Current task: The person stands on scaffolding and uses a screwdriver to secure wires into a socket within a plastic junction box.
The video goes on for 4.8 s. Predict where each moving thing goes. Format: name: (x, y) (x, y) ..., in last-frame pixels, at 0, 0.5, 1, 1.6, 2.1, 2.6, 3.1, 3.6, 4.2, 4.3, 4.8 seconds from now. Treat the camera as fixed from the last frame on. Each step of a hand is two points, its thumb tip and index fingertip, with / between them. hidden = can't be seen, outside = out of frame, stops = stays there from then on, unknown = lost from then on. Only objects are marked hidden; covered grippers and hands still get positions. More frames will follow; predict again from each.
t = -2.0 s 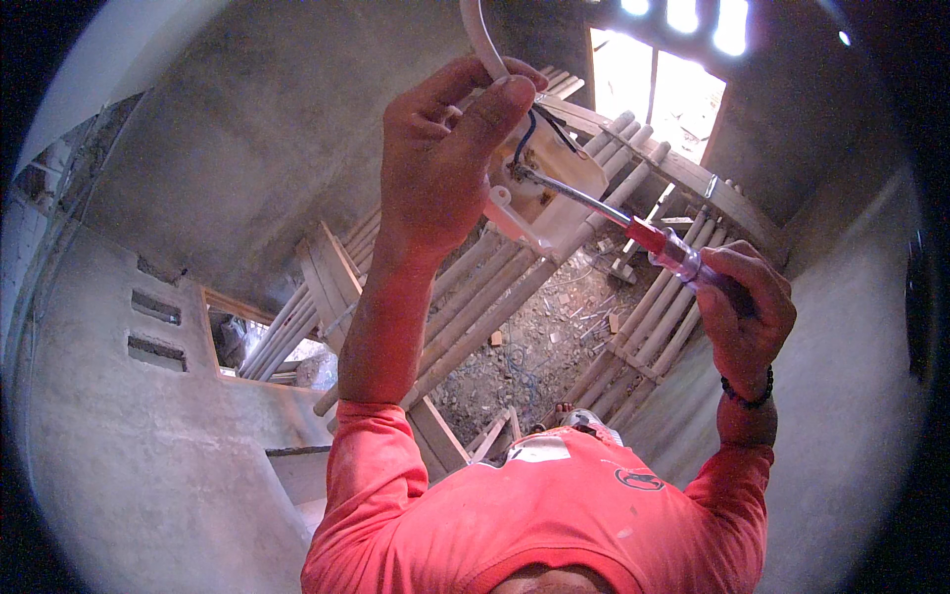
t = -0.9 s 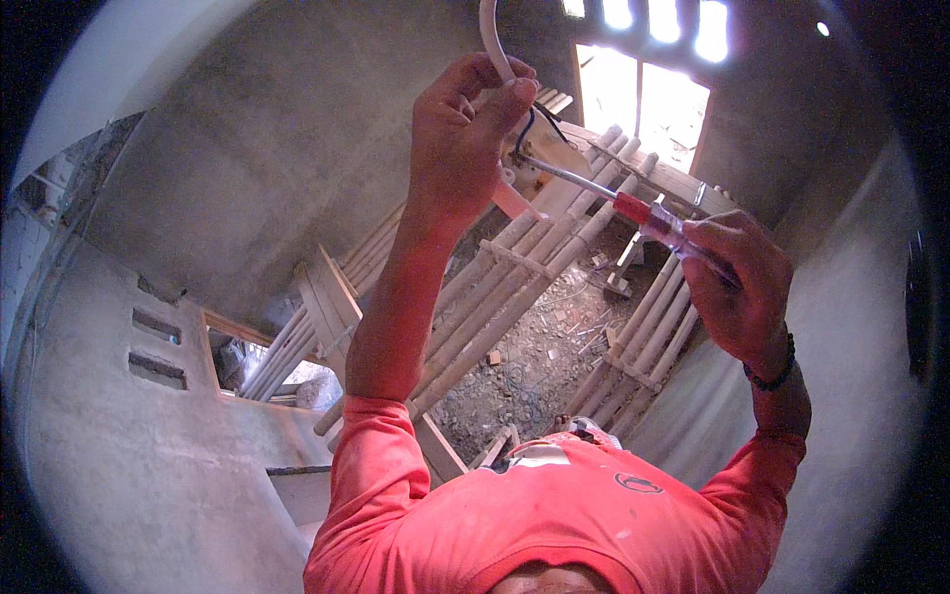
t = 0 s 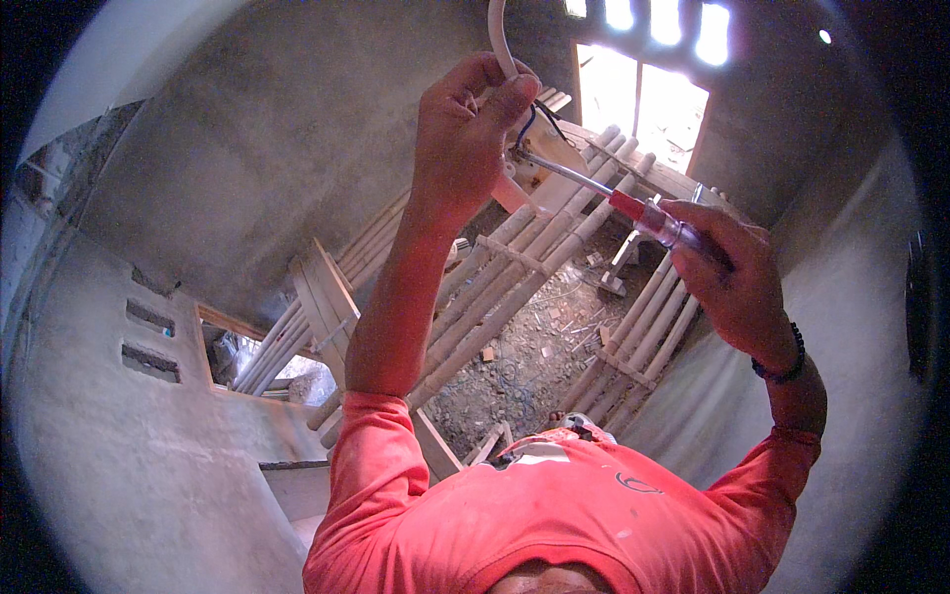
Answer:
screwdriver with clear and red handle: (629, 206) (625, 206) (634, 198) (634, 194) (629, 195) (620, 193) (623, 179) (622, 179) (612, 171) (614, 172) (611, 157)
white plastic socket box: (540, 166) (532, 167) (532, 169) (529, 172) (530, 164) (520, 163) (512, 157) (512, 156) (500, 152) stops
white cable with blue and black wires: (508, 65) (501, 65) (489, 63) (482, 63) (488, 65) (470, 65) (462, 59) (463, 62) (441, 61) (443, 60) (437, 66)
left hand: (535, 83)/(534, 86) (526, 84)/(525, 86) (516, 79)/(518, 78) (506, 78)/(508, 77) (518, 83)/(512, 76) (494, 72)/(495, 73) (482, 70)/(484, 64) (484, 75)/(485, 67) (463, 71)/(463, 64) (462, 68)/(462, 61) (455, 73)/(456, 67)
right hand: (681, 253)/(671, 203) (671, 253)/(670, 199) (679, 246)/(683, 200) (684, 243)/(694, 189) (683, 229)/(684, 186) (690, 221)/(686, 178) (692, 218)/(704, 153) (696, 236)/(733, 155) (693, 217)/(717, 153) (708, 212)/(717, 161) (710, 186)/(727, 127)

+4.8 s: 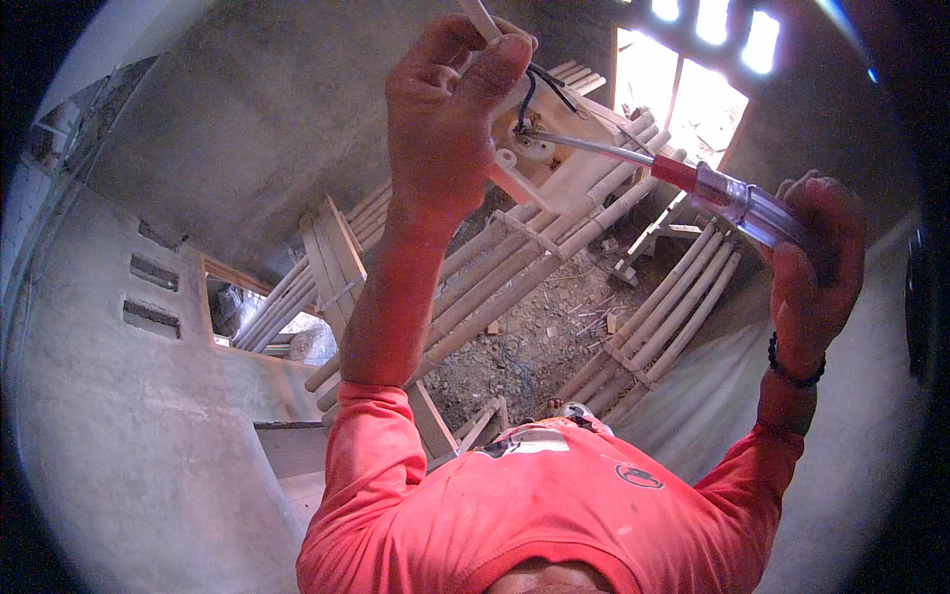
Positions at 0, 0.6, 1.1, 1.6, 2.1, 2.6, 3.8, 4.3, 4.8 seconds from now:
screwdriver with clear and red handle: (680, 175) (680, 168) (679, 184) (691, 189) (694, 193) (690, 200) (685, 185) (684, 194) (695, 186)
white plastic socket box: (549, 150) (545, 152) (546, 161) (561, 174) (562, 172) (563, 170) (555, 160) (554, 162) (564, 165)
white cable with blue and black wires: (490, 31) (485, 37) (478, 40) (499, 49) (502, 47) (506, 44) (486, 36) (486, 36) (499, 37)
left hand: (513, 43)/(512, 36) (513, 39)/(508, 41) (512, 38)/(511, 43) (537, 63)/(531, 58) unknown
right hand: (784, 240)/(809, 174) (795, 242)/(803, 200) (782, 253)/(784, 215) (792, 252)/(812, 196) (781, 252)/(812, 179) (780, 267)/(817, 175) (787, 249)/(813, 185) (788, 260)/(812, 199) (807, 255)/(830, 194)

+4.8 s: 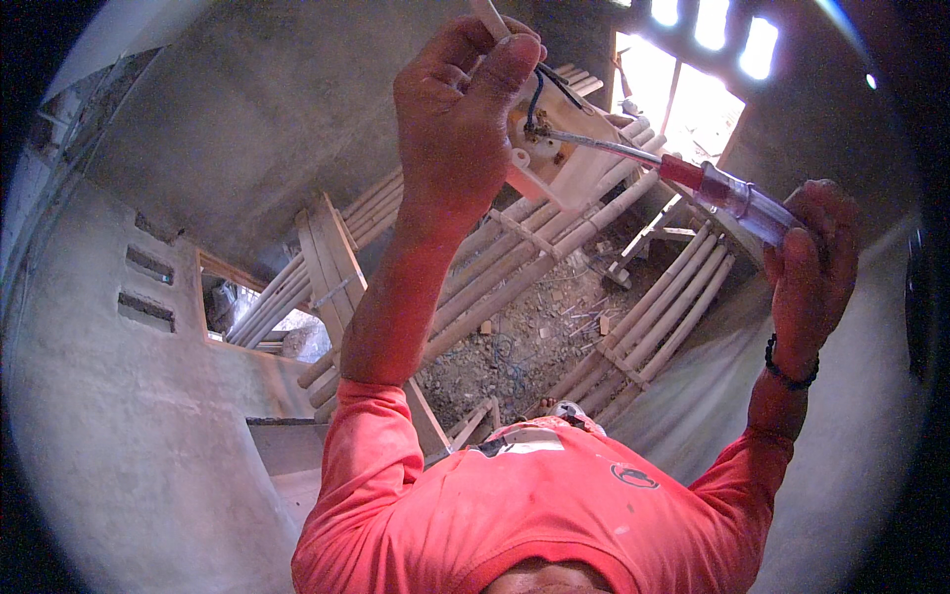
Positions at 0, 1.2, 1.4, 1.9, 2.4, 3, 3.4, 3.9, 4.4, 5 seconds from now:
screwdriver with clear and red handle: (683, 174) (696, 188) (704, 185) (702, 189) (708, 194) (711, 201) (712, 194) (704, 193) (731, 197) (824, 210)
white plastic socket box: (557, 147) (572, 160) (573, 160) (571, 163) (576, 165) (579, 159) (576, 159) (571, 167) (560, 173) (566, 174)
white cable with blue and black wires: (499, 30) (512, 34) (514, 30) (512, 36) (513, 35) (503, 32) (508, 31) (516, 33) (525, 31) (532, 34)
left hand: (535, 43)/(532, 46) (545, 50)/(546, 53) (545, 45)/(544, 47) (548, 35)/(545, 49) (548, 39)/(546, 51) (535, 43)/(537, 44) (538, 45)/(544, 46) (550, 56)/(550, 51) (548, 58)/(552, 51) (557, 62)/(561, 57)
right hand: (793, 237)/(815, 181) (796, 241)/(804, 174) (799, 233)/(828, 172) (809, 229)/(832, 174) (813, 260)/(833, 210) (813, 273)/(835, 243) (814, 276)/(833, 246) (812, 256)/(825, 226) (831, 256)/(840, 218) unknown

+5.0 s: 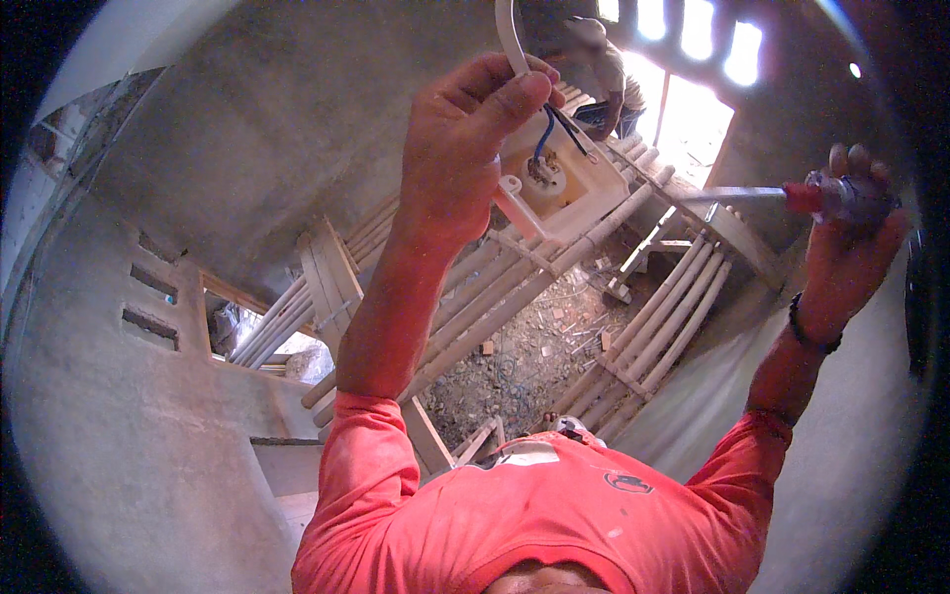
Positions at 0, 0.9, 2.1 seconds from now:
screwdriver with clear and red handle: (802, 198) (676, 123) (774, 160)
white plastic socket box: (552, 180) (574, 208) (536, 222)
white cable with blue and black wires: (518, 59) (549, 77) (740, 136)
left hand: (540, 83)/(544, 78) (569, 104)/(581, 106) (513, 146)/(529, 141)
right hand: (890, 211)/(870, 165) (550, 21)/(569, 48) (756, 60)/(742, 48)

